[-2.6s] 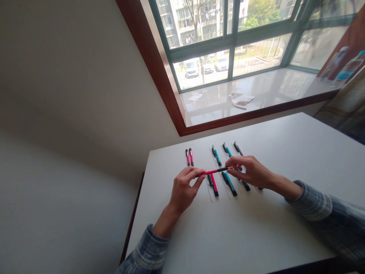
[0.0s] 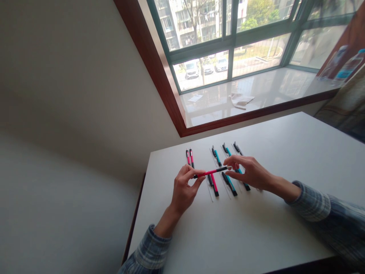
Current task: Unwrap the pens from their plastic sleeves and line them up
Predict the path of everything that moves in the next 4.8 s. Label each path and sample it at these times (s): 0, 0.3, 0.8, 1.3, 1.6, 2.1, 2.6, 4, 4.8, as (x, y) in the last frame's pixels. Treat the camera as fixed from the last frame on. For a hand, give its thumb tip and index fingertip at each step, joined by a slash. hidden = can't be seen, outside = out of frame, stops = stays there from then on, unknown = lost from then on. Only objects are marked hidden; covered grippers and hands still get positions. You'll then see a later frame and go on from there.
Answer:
pink and black pen: (213, 172) (213, 172) (213, 175) (213, 175) (213, 174) (215, 182) (209, 180) (189, 158) (191, 157)
left hand: (205, 177)/(206, 173) (205, 177)/(206, 173) (206, 178)/(207, 175) (205, 177)/(206, 176) (206, 178)/(207, 174) (193, 179)/(199, 186) (183, 165)/(195, 162) (185, 168)/(184, 155) (186, 168)/(185, 155)
right hand: (227, 173)/(225, 167) (227, 172)/(227, 170) (226, 172)/(232, 177) (225, 174)/(229, 178) (225, 172)/(232, 180) (230, 181)/(230, 191) (223, 196)/(217, 195) (194, 164)/(192, 161) (195, 165)/(194, 161)

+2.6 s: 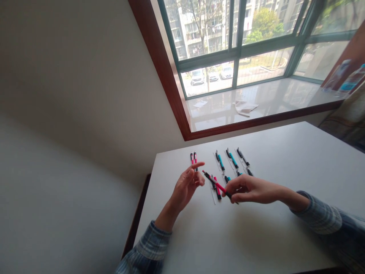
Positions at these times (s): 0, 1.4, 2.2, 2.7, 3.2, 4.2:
pink and black pen: (218, 186) (197, 163) stops
left hand: (194, 170)/(204, 167) (194, 173)/(193, 160) stops
right hand: (232, 202)/(225, 201) (203, 170)/(200, 166) (203, 170)/(202, 167) (205, 169)/(201, 166) (204, 168)/(201, 168) (207, 168)/(199, 163)

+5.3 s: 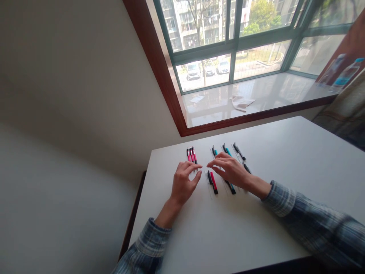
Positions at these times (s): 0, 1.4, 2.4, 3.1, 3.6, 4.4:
black pen top with clip: (209, 178) (209, 178) (198, 173) (201, 175) stops
left hand: (201, 171)/(203, 169) (211, 183)/(210, 174) (203, 174)/(204, 172) (206, 175)/(207, 173) stops

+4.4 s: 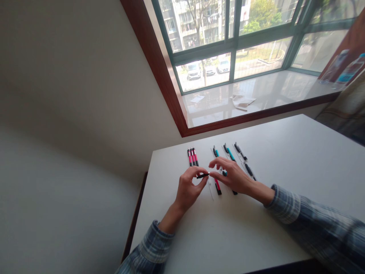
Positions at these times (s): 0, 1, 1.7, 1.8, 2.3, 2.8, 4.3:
left hand: (208, 176)/(208, 174) (208, 176)/(209, 174) (207, 176)/(211, 170) (205, 174)/(209, 168) (201, 175)/(204, 177) (202, 177)/(208, 177) (202, 172)/(206, 170)

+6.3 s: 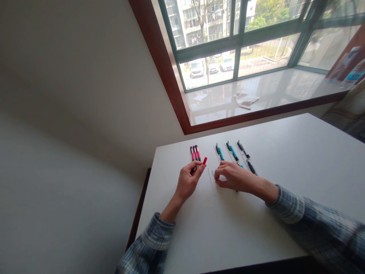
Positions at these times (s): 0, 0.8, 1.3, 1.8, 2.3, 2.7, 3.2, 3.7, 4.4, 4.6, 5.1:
pink pen barrel with black grip: (201, 167) (208, 173) (208, 173) (204, 170) (197, 168) (198, 171) (203, 176) (202, 177) (198, 173) stops
thin pen refill: (212, 182) (212, 182) (212, 182) (212, 182) (212, 182) (211, 181) (209, 183) (211, 171) (215, 167) stops
left hand: (205, 166)/(205, 168) (212, 174)/(211, 175) (212, 174)/(211, 175) (206, 168)/(206, 172) (199, 169)/(198, 176) (207, 169)/(199, 178) (209, 176)/(210, 176) (207, 179)/(207, 175) (204, 171)/(204, 173) stops
right hand: (219, 180)/(218, 183) (217, 164)/(216, 162) (216, 166)/(214, 165) (217, 169)/(213, 167) (217, 171)/(209, 172) (214, 174)/(210, 178) (217, 179)/(211, 185) (221, 167)/(213, 170) (220, 164)/(215, 157) (219, 166)/(214, 158) (218, 167)/(214, 161)

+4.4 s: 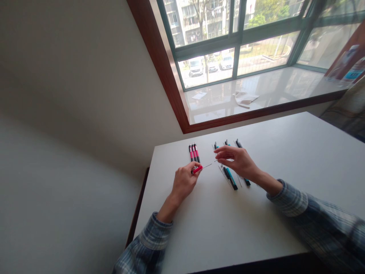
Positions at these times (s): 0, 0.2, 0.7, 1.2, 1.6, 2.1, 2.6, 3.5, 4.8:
pink pen barrel with black grip: (196, 170) (197, 170) (198, 170) (199, 170) (198, 169) (201, 172) (205, 174) (212, 176) (206, 174)
thin pen refill: (213, 163) (213, 163) (213, 164) (212, 166) (215, 163) (219, 156) (219, 156) (216, 160) (217, 155)
left hand: (202, 168)/(202, 170) (203, 169)/(202, 171) (204, 169)/(203, 170) (208, 168)/(208, 172) (211, 167)/(210, 172) (206, 168)/(205, 173) (206, 172)/(206, 177) (215, 174)/(220, 177) (215, 170)/(215, 175)
right hand: (218, 161)/(214, 153) (217, 162)/(213, 155) (217, 164)/(213, 158) (213, 168)/(210, 160) (212, 169)/(210, 166) (222, 152)/(222, 150) (221, 155)/(220, 151) (216, 163)/(213, 155) (209, 172)/(208, 172)

